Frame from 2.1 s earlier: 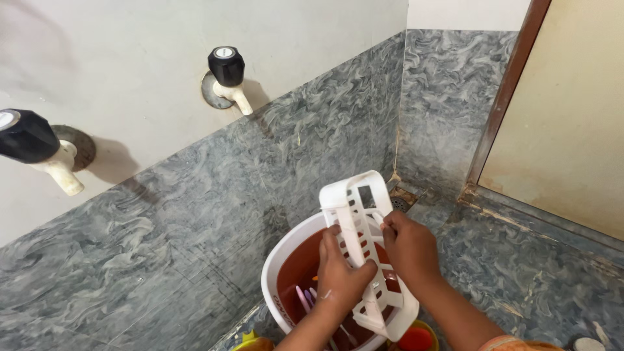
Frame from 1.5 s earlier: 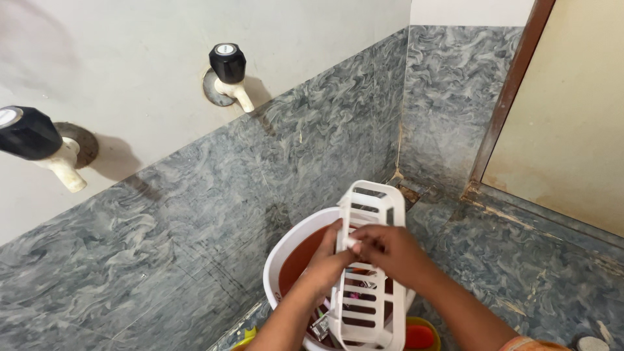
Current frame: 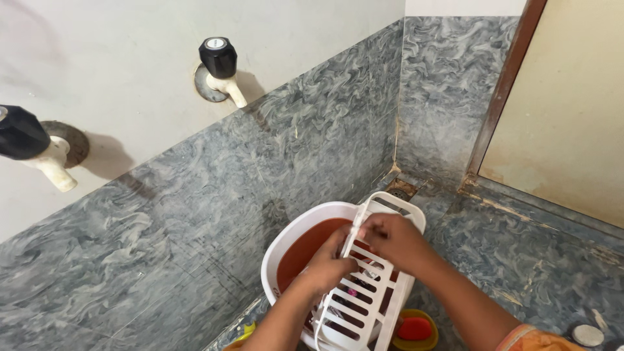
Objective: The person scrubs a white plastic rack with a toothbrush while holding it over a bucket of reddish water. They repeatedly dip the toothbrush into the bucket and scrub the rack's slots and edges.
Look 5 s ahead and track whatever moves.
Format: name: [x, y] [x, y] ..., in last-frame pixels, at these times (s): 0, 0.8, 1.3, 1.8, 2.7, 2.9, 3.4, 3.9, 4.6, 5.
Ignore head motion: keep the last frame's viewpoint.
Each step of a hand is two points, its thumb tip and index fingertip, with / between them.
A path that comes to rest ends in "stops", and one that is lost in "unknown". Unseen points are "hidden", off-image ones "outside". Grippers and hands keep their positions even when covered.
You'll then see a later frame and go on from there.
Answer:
white slotted plastic rack: [369, 278] [377, 276] [378, 274] [366, 269] [370, 275] [369, 271] [372, 269] [354, 243] [307, 217] [299, 212]
white toothbrush: [390, 244] [401, 269] [399, 256] [392, 275] [399, 266] [396, 253] [393, 257] [381, 264] [392, 286] [394, 284]
left hand: [357, 267]/[357, 229] [345, 224]/[355, 227] [343, 223]/[353, 227] [331, 219]/[348, 221] [343, 220]/[357, 226] [340, 222]/[351, 229] [337, 217]/[351, 224] [314, 207]/[331, 208] [248, 211]/[272, 204] [235, 213]/[262, 219]
right hand: [360, 234]/[359, 237] [348, 280]/[356, 280] [349, 251]/[354, 252] [335, 277]/[343, 279] [340, 263]/[344, 265] [344, 245]/[350, 246] [340, 247]/[342, 245] [330, 255]/[339, 257] [329, 281]/[340, 283] [329, 272]/[339, 273]

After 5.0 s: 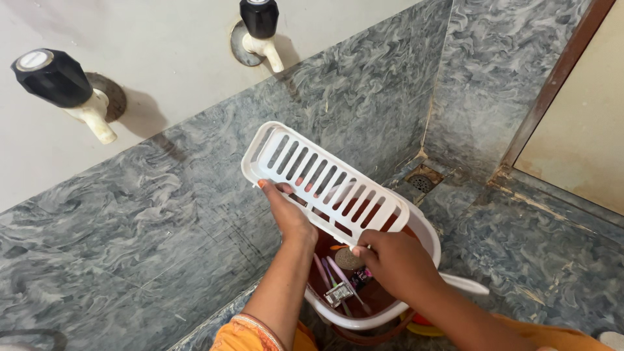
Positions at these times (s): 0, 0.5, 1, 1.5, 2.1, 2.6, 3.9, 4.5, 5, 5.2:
white slotted plastic rack: [324, 188] [359, 207] [377, 220] [400, 248] [399, 250] [409, 256] [401, 261] [406, 264] [411, 265] [404, 265]
white toothbrush: [419, 270] [390, 258] [385, 275] [393, 268] [391, 261] [390, 228] [392, 216] [394, 216] [408, 208] [415, 208]
left hand: [258, 184]/[286, 193] [298, 182]/[323, 195] [318, 184]/[355, 196] [347, 201]/[363, 202] [339, 202]/[350, 197] [361, 210]/[368, 209] [376, 225]/[367, 208] [379, 234]/[373, 211] [387, 240]/[377, 214] [382, 239]/[368, 210]
right hand: [352, 251]/[361, 254] [350, 238]/[352, 246] [358, 225]/[357, 233] [367, 213]/[367, 222] [366, 212]/[368, 212] [367, 198]/[365, 191] [370, 201]/[368, 195] [371, 198]/[368, 189] [393, 190]/[392, 180] [400, 183]/[401, 173]

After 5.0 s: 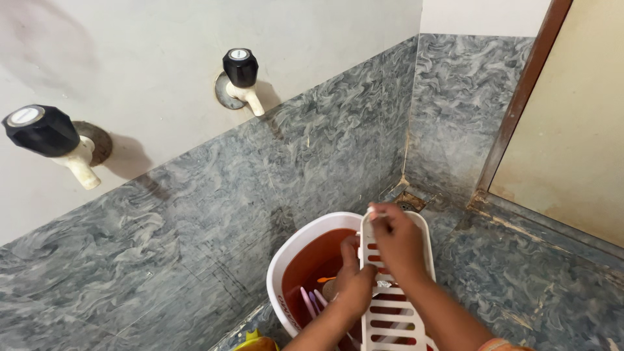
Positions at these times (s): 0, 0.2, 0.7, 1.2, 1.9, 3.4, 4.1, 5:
white slotted plastic rack: [396, 291] [389, 290] [387, 288] [344, 245] [301, 211] [316, 222] [358, 293] [338, 284]
white toothbrush: [388, 234] [394, 234] [383, 261] [408, 260] [411, 291] [394, 262] [438, 241] [401, 259]
left hand: [371, 266]/[361, 240] [366, 265]/[352, 237] [367, 264]/[349, 238] [322, 222]/[300, 206] [268, 213]/[246, 207] [277, 204]/[272, 200] [304, 239]/[345, 238] [322, 254]/[327, 233]
right hand: [373, 217]/[373, 208] [379, 210]/[380, 201] [370, 217]/[370, 209] [386, 215]/[383, 210] [360, 270]/[364, 271] [360, 252]/[369, 242] [392, 236]/[391, 225] [389, 238]/[386, 227]

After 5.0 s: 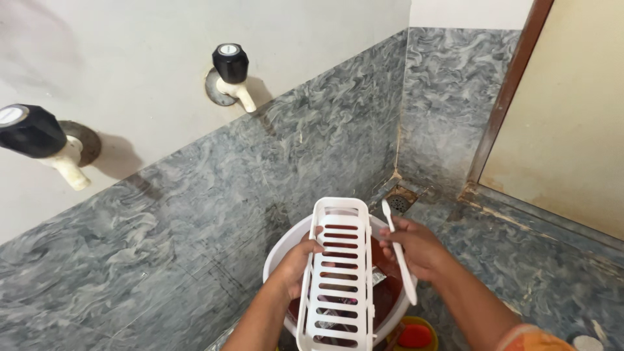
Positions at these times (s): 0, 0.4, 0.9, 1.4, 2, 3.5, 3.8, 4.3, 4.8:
white slotted plastic rack: [337, 278] [367, 279] [378, 280] [384, 283] [384, 279] [385, 280] [387, 279] [384, 278] [382, 271]
white toothbrush: [399, 252] [363, 269] [366, 265] [368, 264] [372, 264] [374, 262] [370, 253] [368, 257] [364, 254]
left hand: [321, 249]/[325, 228] [349, 256]/[346, 225] [359, 268]/[357, 231] [362, 272]/[361, 238] [361, 273]/[353, 231] [362, 279]/[350, 236] [366, 278]/[354, 232] [368, 273]/[362, 248] [359, 276]/[355, 234]
right hand: [387, 232]/[384, 221] [356, 240]/[347, 238] [358, 232]/[351, 240] [362, 231]/[355, 239] [360, 234]/[355, 241] [355, 237]/[351, 244] [357, 238]/[350, 241] [358, 229]/[351, 237] [351, 231]/[343, 232]

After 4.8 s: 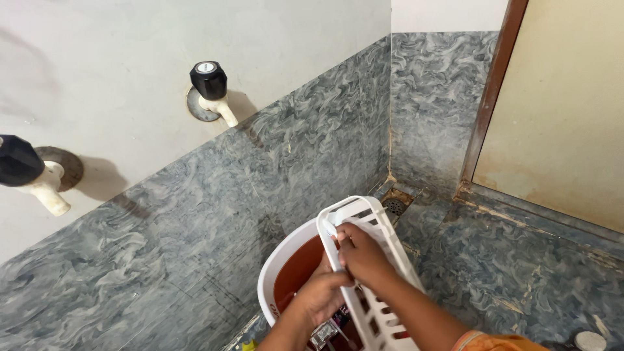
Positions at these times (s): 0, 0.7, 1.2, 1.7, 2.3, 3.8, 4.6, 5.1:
white slotted plastic rack: [372, 275] [364, 243] [351, 218] [338, 206] [344, 208] [312, 176] [347, 174] [334, 177]
white toothbrush: [355, 259] [361, 256] [366, 254] [358, 273] [339, 288] [384, 265] [341, 268] [347, 269]
left hand: [350, 281]/[345, 240] [293, 228]/[313, 217] [282, 230]/[284, 217] [275, 232]/[285, 218] [280, 221]/[291, 206] [270, 230]/[287, 223] [288, 226]/[272, 210] [287, 226]/[277, 219]
right hand: [340, 237]/[333, 239] [340, 278]/[326, 242] [345, 243]/[352, 243] [342, 244]/[337, 257] [320, 253]/[322, 260] [374, 277]/[367, 257] [325, 258]/[331, 267] [328, 255]/[342, 273]

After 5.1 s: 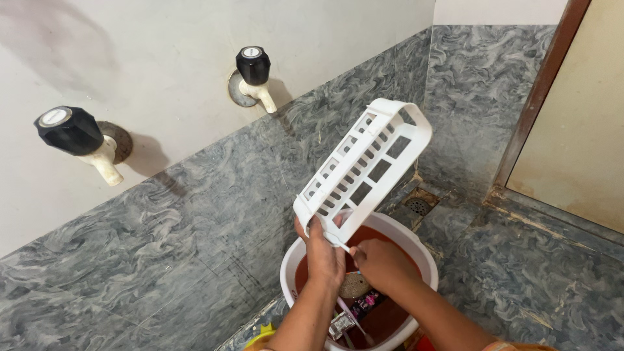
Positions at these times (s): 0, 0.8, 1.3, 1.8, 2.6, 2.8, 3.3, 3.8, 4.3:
white slotted plastic rack: [364, 171] [362, 166] [376, 171] [374, 159] [280, 194] [286, 187] [291, 184] stops
white toothbrush: [371, 263] [383, 242] [392, 233] [386, 236] [391, 246] [394, 245] [384, 253] [387, 251] [389, 247]
left hand: [313, 215]/[302, 208] [315, 215]/[305, 209] [320, 211]/[305, 202] [322, 215]/[344, 208] [321, 212]/[331, 208] [316, 209]/[335, 205] [314, 213]/[332, 207] [318, 211]/[308, 205] [311, 213]/[305, 209]
right hand: [353, 248]/[365, 267] [371, 233]/[378, 247] [393, 224]/[390, 229] [368, 221]/[374, 224] [370, 232]/[376, 235] [373, 231]/[381, 238] [364, 242]/[376, 262] [370, 240]/[376, 255] [374, 236]/[383, 255]

